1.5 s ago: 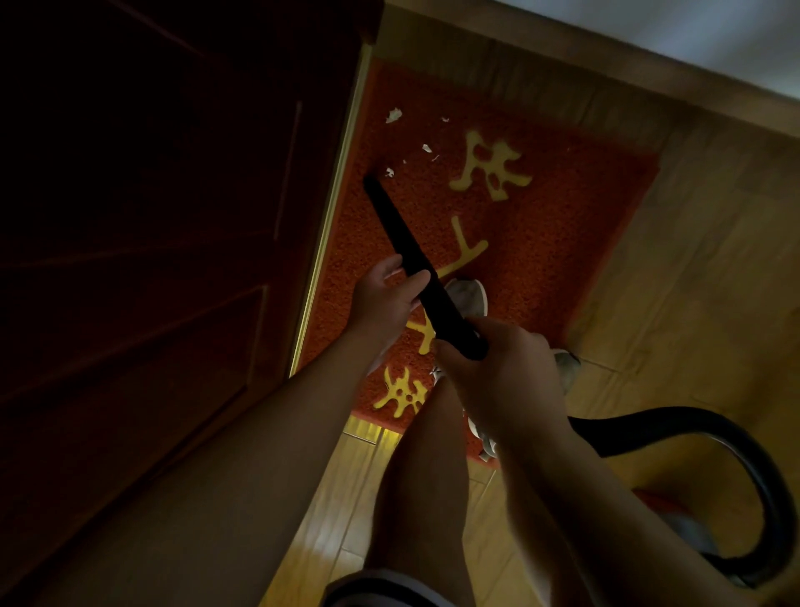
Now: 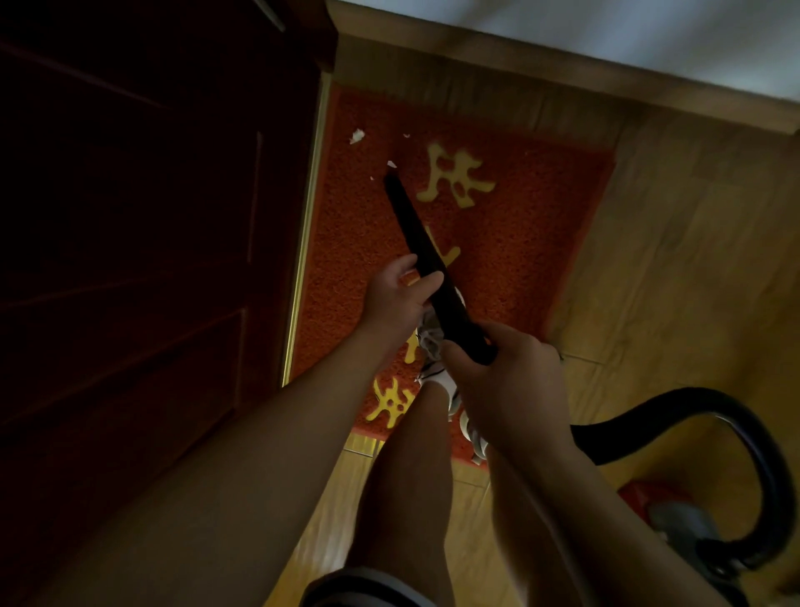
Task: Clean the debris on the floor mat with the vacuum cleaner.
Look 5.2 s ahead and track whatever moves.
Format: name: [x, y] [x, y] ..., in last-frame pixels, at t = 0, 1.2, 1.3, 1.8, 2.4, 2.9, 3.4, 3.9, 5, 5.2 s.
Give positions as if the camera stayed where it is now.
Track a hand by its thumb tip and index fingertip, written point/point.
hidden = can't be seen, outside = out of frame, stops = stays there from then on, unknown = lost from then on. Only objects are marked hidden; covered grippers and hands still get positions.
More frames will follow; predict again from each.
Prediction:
black vacuum wand with hose: [432, 267] [430, 239] [438, 235] [454, 224] [414, 251] [423, 245] [407, 223] [393, 209] [565, 255] [594, 266]
left hand: [440, 275]/[426, 260] [432, 248]/[422, 234] [440, 246]/[429, 229] [457, 235]/[438, 219] [423, 258]/[412, 246] [432, 250]/[417, 238] [412, 236]/[403, 220] [398, 221]/[391, 205] [555, 266]/[526, 242] [585, 272]/[555, 246]
right hand: [449, 340]/[456, 347] [447, 305]/[458, 317] [456, 300]/[463, 309] [473, 288]/[478, 293] [431, 315]/[442, 323] [437, 315]/[446, 328] [423, 291]/[433, 298] [411, 276]/[419, 279] [579, 332]/[577, 350] [604, 344]/[603, 355]

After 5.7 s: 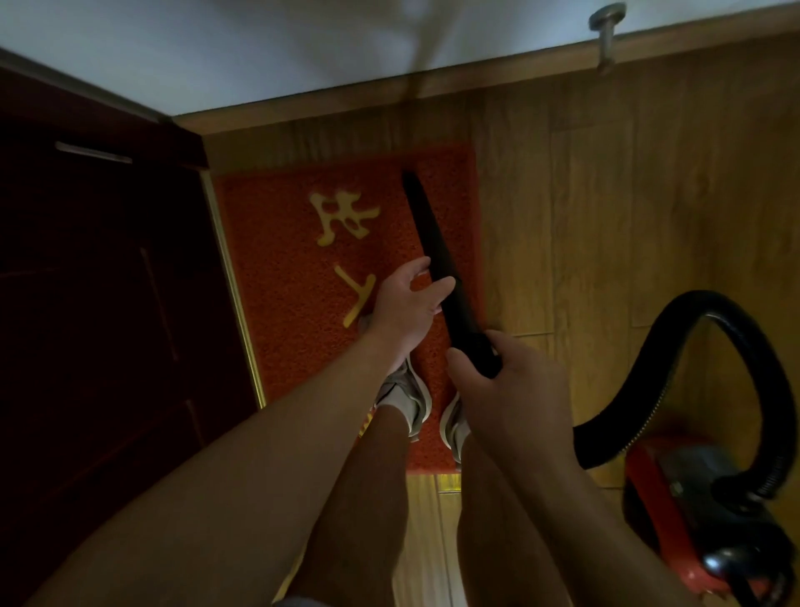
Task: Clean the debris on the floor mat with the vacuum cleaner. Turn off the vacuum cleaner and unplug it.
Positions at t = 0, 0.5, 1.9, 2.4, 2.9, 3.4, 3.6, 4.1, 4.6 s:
black vacuum wand with hose: [445, 273] [443, 303] [389, 532] [395, 589] outside outside outside outside outside
left hand: [449, 278]/[434, 260] [446, 309]/[429, 289] [396, 515]/[386, 488] [403, 570]/[401, 550] [490, 597]/[477, 564] outside outside outside outside
right hand: [452, 347]/[463, 359] [461, 382]/[469, 383] outside outside outside outside outside outside outside

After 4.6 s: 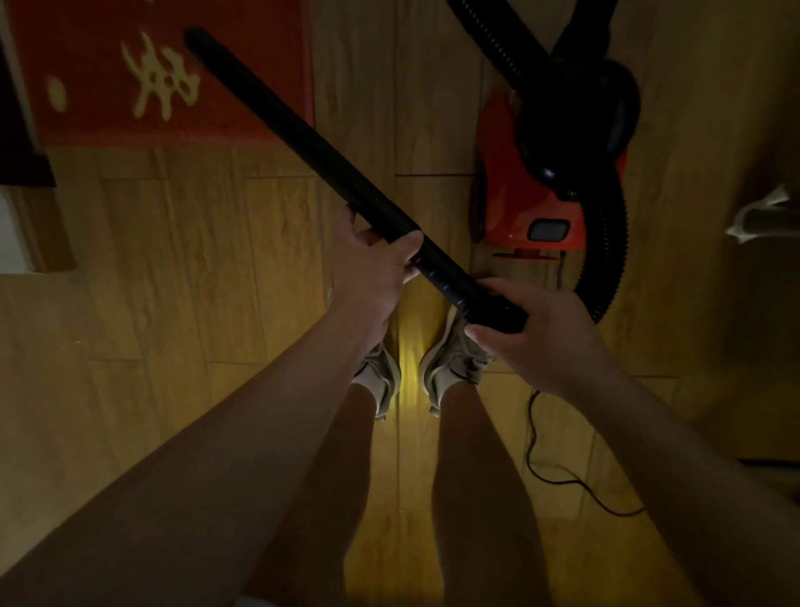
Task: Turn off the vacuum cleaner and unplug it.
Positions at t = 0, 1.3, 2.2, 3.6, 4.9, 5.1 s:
black vacuum wand with hose: [350, 185] [415, 163] [417, 161] [362, 169] hidden hidden
left hand: [418, 240]/[375, 205] [501, 223]/[453, 193] [499, 224]/[458, 192] [396, 204]/[381, 188] unknown
right hand: [470, 325]/[469, 286] [538, 228]/[571, 214] [542, 228]/[571, 217] [441, 165]/[454, 131] unknown

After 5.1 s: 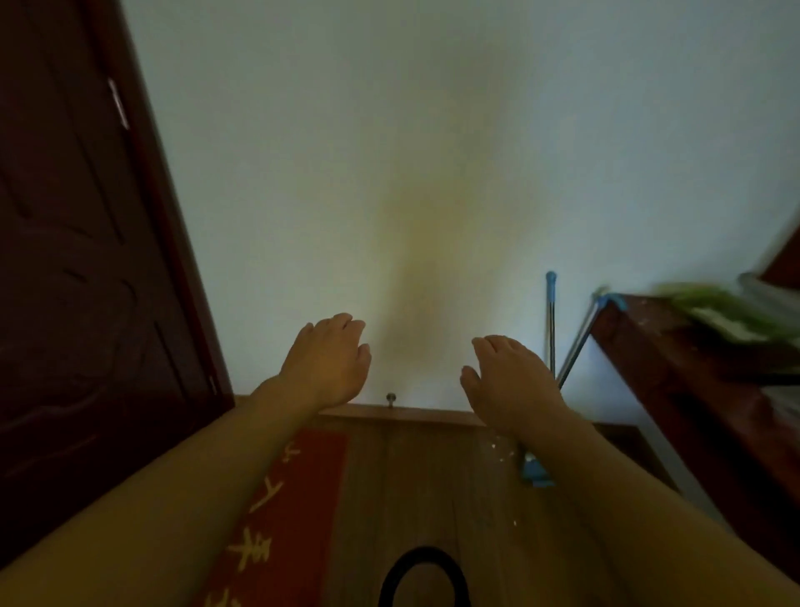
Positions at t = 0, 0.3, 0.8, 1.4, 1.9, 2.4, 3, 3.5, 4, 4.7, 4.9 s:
left hand: [366, 342]/[361, 318] [414, 218]/[401, 196] [507, 169]/[497, 148] outside unknown
right hand: [464, 362]/[472, 341] [562, 239]/[567, 228] [716, 172]/[721, 173] unknown

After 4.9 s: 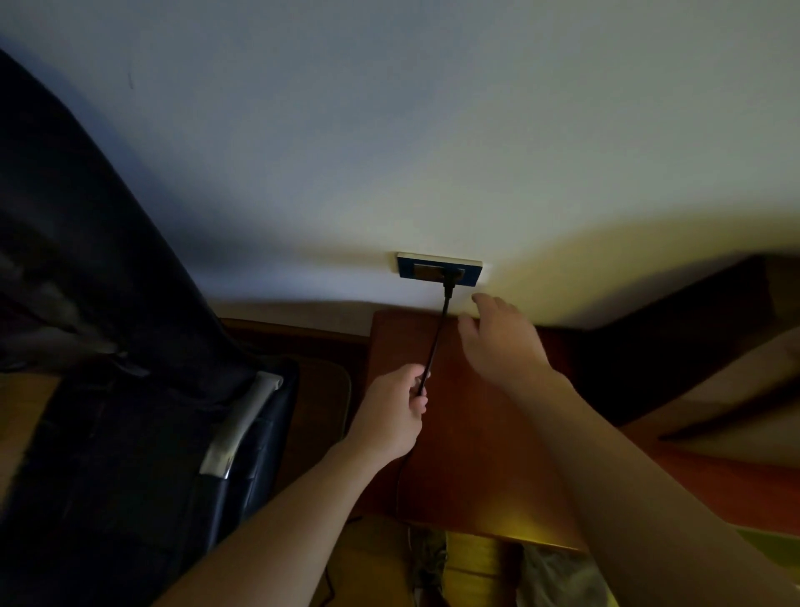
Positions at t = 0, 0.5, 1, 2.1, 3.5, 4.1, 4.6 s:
black power cord with plug: [450, 280] [452, 280] [453, 281] [398, 383] hidden hidden hidden
left hand: [422, 395]/[429, 370] [423, 391]/[429, 375] [421, 390]/[429, 370] [358, 531]/[372, 505] unknown
right hand: [464, 312]/[472, 304] [447, 288]/[444, 299] [449, 292]/[444, 299] [388, 406]/[377, 425] unknown

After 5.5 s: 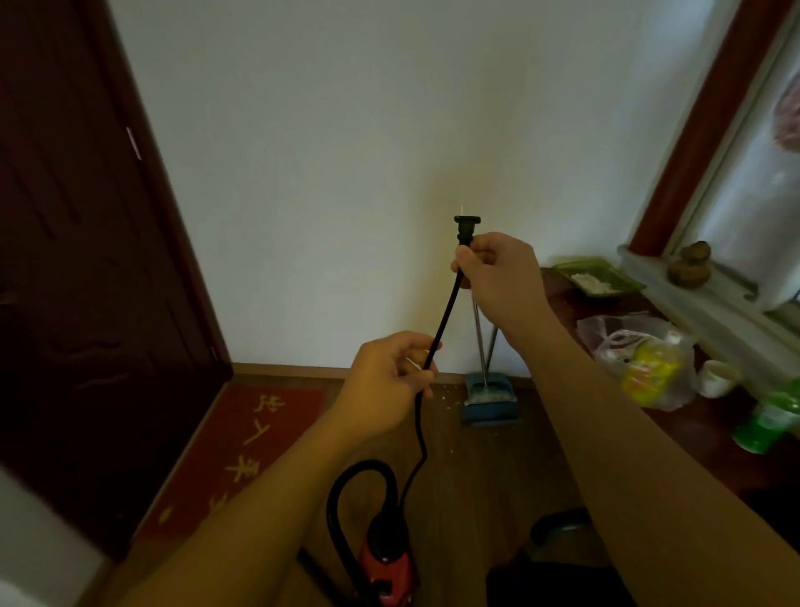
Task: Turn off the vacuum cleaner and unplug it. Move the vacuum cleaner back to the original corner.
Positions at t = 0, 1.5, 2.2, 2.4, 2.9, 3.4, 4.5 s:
black power cord with plug: [466, 229] [392, 394] [389, 487] [389, 492] [387, 500] stops
left hand: [425, 371]/[439, 343] [387, 458]/[390, 442] [387, 547]/[387, 541] [390, 564]/[390, 555] [389, 569]/[385, 564] [388, 568]/[384, 565] [375, 606]/[360, 599]
right hand: [458, 248]/[455, 254] [390, 401]/[389, 406] [388, 493]/[385, 496] [389, 498]/[387, 502] [386, 506]/[385, 508] [390, 511]/[392, 509] [387, 534]/[384, 535]

